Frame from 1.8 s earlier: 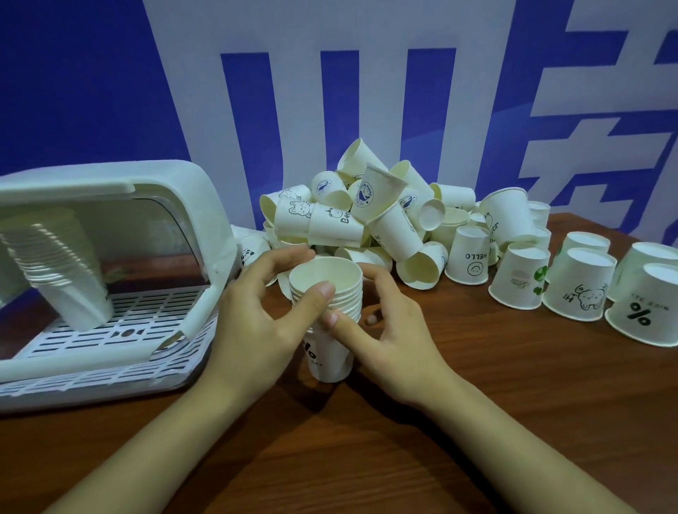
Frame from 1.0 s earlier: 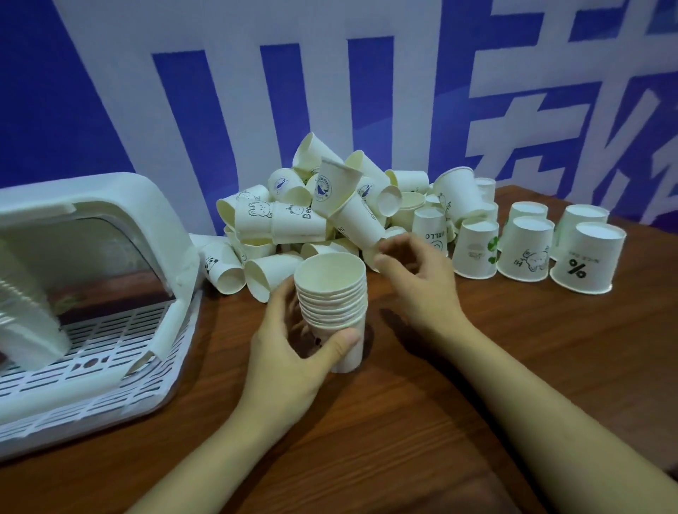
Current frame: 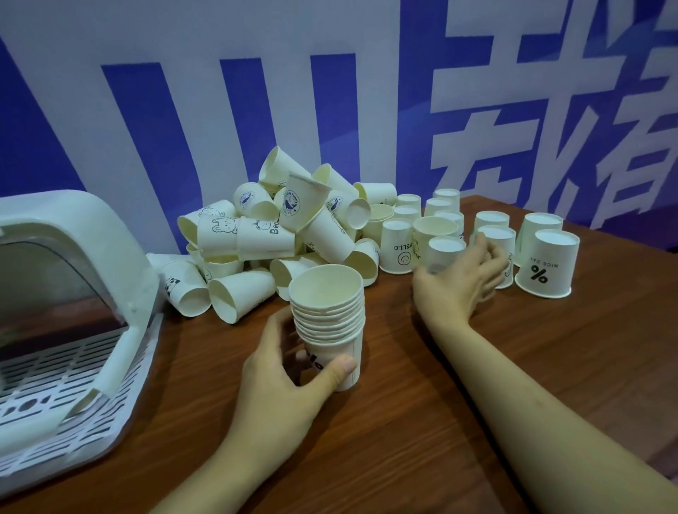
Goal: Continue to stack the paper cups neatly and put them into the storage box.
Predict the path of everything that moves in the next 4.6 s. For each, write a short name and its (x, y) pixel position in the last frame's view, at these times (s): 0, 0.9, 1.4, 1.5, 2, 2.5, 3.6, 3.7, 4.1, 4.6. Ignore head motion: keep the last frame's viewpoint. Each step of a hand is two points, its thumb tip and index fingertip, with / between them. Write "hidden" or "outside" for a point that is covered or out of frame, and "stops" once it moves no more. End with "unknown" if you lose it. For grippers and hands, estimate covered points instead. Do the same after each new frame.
stack of paper cups with % print: (329, 326) (333, 329) (332, 337) (332, 338) (324, 322) (316, 320) (316, 319) (317, 319) (317, 319) (319, 330)
paper cup with green leaves: (445, 258) (361, 209) (317, 268) (298, 266) (311, 283) hidden hidden hidden hidden hidden
paper cup with round blue logo: (361, 263) hidden hidden hidden hidden (362, 261) (367, 287) (367, 270) (332, 207) (320, 238)
left hand: (347, 366)/(320, 313) (350, 363)/(314, 303) (351, 364)/(316, 304) (351, 364)/(317, 306) (346, 356)/(307, 297) (341, 361)/(306, 308) (339, 356)/(303, 303) stops
right hand: (423, 266)/(474, 236) (391, 203)/(381, 194) (279, 195)/(333, 238) (275, 178)/(322, 239) (338, 208)/(319, 241) (370, 271)/(376, 266) (370, 299)/(354, 266) (373, 282)/(364, 251) (306, 261)/(305, 231) (304, 284)/(295, 251)

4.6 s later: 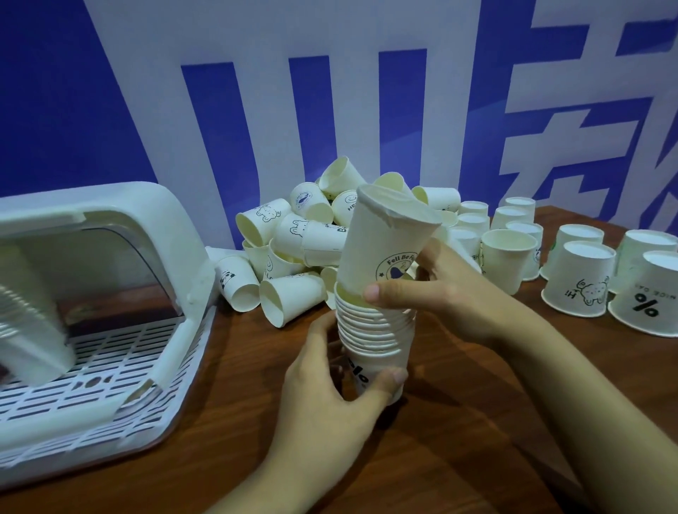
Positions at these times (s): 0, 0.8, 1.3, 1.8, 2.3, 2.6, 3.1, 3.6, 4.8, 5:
stack of paper cups with % print: (375, 344) (360, 332) (336, 322) (337, 320) (337, 320) (352, 324) (369, 339) (349, 323) (327, 311) (323, 312)
paper cup with round blue logo: (383, 244) (353, 284) hidden hidden hidden hidden hidden hidden hidden hidden
paper cup with rabbit print: (384, 239) (384, 239) (384, 239) (384, 239) (394, 315) (429, 196) (362, 247) (343, 274) hidden hidden
white paper cup: hidden hidden (411, 278) (430, 250) stops
left hand: (397, 374)/(358, 310) (388, 369)/(349, 312) (370, 359)/(328, 316) (373, 359)/(328, 318) (371, 356)/(325, 310) (381, 366)/(341, 310) (394, 376)/(357, 312) (380, 359)/(338, 307) (362, 349)/(315, 316) (359, 352)/(313, 323)
right hand: (366, 294)/(358, 256) (361, 265)/(345, 266) (382, 268)/(417, 315) (394, 271)/(427, 256) (361, 300)/(394, 309) (422, 194)/(422, 196) (366, 262)/(368, 221) (372, 248)/(338, 249) (339, 249)/(351, 198) (331, 249)/(335, 199)

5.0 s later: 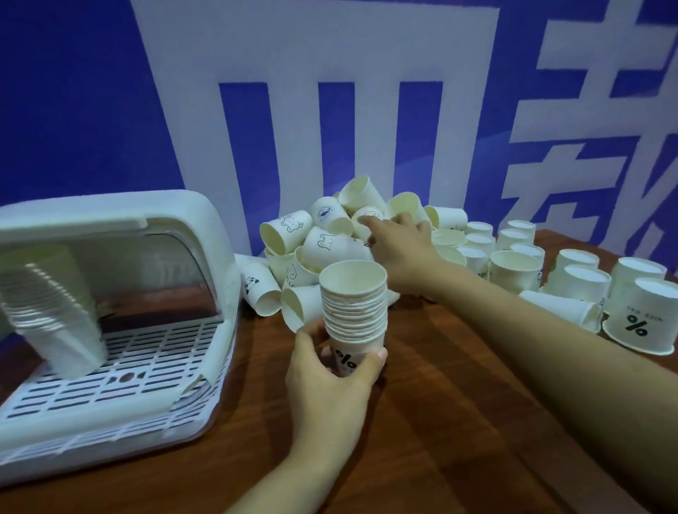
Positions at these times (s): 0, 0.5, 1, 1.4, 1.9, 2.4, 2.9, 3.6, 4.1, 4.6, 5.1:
stack of paper cups with % print: (355, 318) (369, 323) (392, 330) (393, 340) (392, 331) (389, 326) (396, 326) (396, 326) (396, 325) (407, 337) (399, 329)
paper cup with bear print: (358, 251) (450, 252) (417, 243) (410, 271) (405, 288) hidden hidden hidden hidden hidden hidden
paper cup with bear print: hidden hidden hidden (525, 345) (525, 345) (525, 345) (474, 327) (455, 345) (481, 244) (452, 255) (413, 282)
left hand: (386, 356)/(347, 328) (397, 357)/(358, 323) (410, 368)/(379, 320) (410, 366)/(380, 321) (409, 365)/(381, 320) (404, 361)/(378, 324) (410, 366)/(382, 322) (409, 368)/(381, 325) (408, 368)/(385, 329) (418, 374)/(397, 331) (412, 369)/(387, 327)
right hand: (355, 260)/(359, 214) (452, 242)/(446, 261) (399, 266)/(403, 246) (406, 276)/(406, 233) (412, 260)/(385, 240) (442, 239)/(421, 243) (441, 347)/(472, 280) (465, 335)/(427, 293) (442, 250)/(453, 235) (413, 254)/(409, 251) (420, 256)/(392, 269)

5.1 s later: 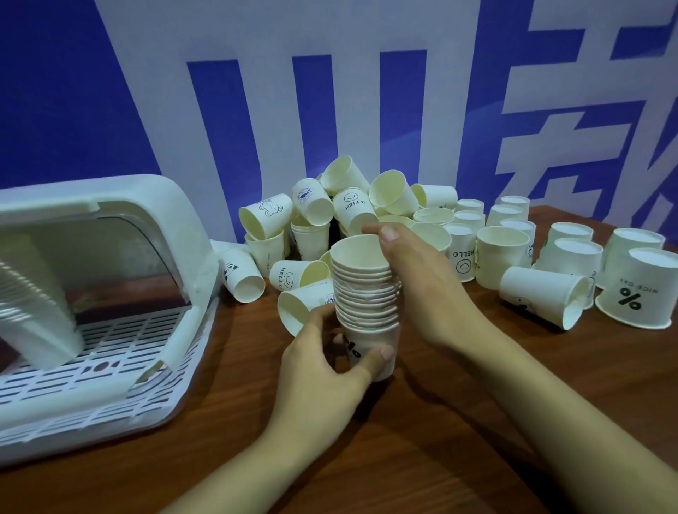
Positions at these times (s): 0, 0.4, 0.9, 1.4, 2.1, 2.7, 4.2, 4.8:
stack of paper cups with % print: (368, 309) (353, 305) (353, 305) (353, 305) (353, 315) (358, 314) (66, 308) (88, 295)
paper cup with round blue logo: (304, 306) (304, 310) (305, 304) (288, 244) (340, 214) (366, 260) hidden hidden
left hand: (385, 351)/(359, 309) (305, 306)/(294, 300) (322, 311)/(271, 290) (291, 245)/(269, 233) (350, 194)/(330, 165) (377, 236)/(394, 227) (116, 288)/(50, 290) (126, 332)/(81, 327)
right hand: (384, 231)/(362, 247) (409, 224)/(363, 230) (384, 245)/(345, 252) (395, 237)/(363, 251) (382, 247)/(353, 251) (331, 350)/(337, 284) (296, 404)/(280, 378) (293, 421)/(277, 395)

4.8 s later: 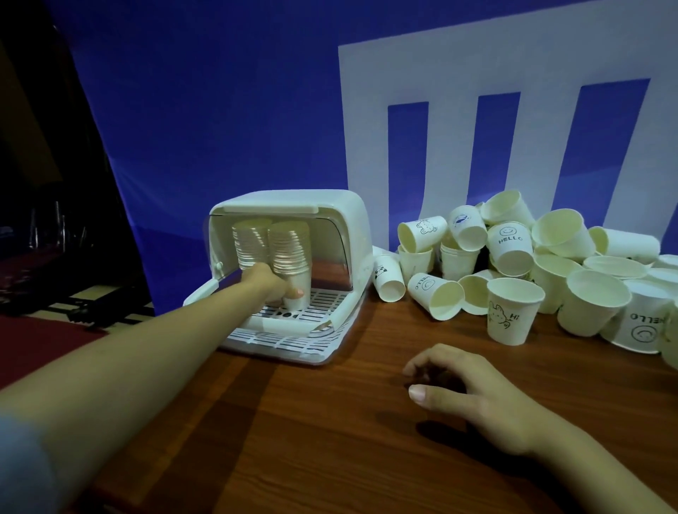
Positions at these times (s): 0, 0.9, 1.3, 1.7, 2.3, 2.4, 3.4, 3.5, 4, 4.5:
paper cup with HELLO smiley: (435, 295) (442, 295) (432, 294) (473, 310) (497, 329) (500, 330) (501, 335) (503, 333) stops
paper cup with rabbit print: (513, 311) (516, 310) (512, 308) (521, 308) (594, 260) (579, 254) (505, 308) (507, 307) hidden hidden
left hand: (307, 296)/(282, 284) (454, 313)/(439, 296) (420, 281)/(422, 278) (444, 290)/(459, 306) (509, 358)/(495, 312) (512, 361)/(499, 317) (516, 360)/(501, 335) stops
right hand: (415, 392)/(404, 374) (515, 318)/(507, 325) (519, 321)/(539, 311) (486, 326)/(538, 296) (555, 279)/(606, 258) (544, 279)/(586, 254) (532, 297)/(509, 286) (534, 298)/(520, 278) (588, 325)/(622, 291) (581, 296)/(602, 292)

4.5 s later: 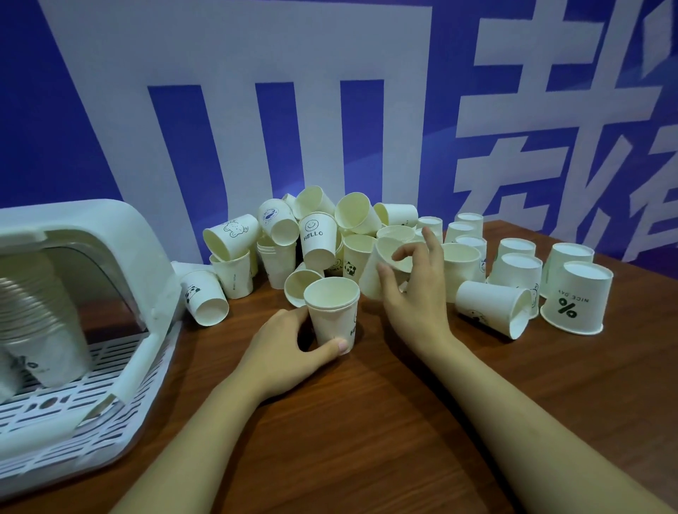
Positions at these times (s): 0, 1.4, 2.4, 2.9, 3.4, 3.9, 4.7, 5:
paper cup with HELLO smiley: (334, 317) (338, 325) (339, 320) (343, 329) (349, 326) (343, 319) (352, 316) (352, 314)
white paper cup: (385, 269) (336, 294) hidden hidden hidden hidden hidden hidden
paper cup with bear print: (460, 269) (460, 269) (417, 277) (357, 264) (347, 284) (341, 287) hidden hidden
paper cup with HELLO smiley: (412, 275) (412, 275) (412, 275) (412, 275) (412, 275) (412, 275) (399, 274) (391, 261)
left hand: (347, 339)/(331, 319) (349, 344)/(339, 316) (347, 345)/(337, 321) (350, 351)/(342, 316) (360, 342)/(342, 297) (359, 328)/(338, 289) (363, 332)/(345, 297) (361, 332)/(344, 295)
right hand: (381, 266)/(393, 258) (338, 287)/(341, 275) (390, 287)/(419, 241) (330, 270)/(387, 209) (345, 271)/(364, 234) (352, 279)/(359, 241) (388, 293)/(422, 263) (366, 280)/(403, 268)

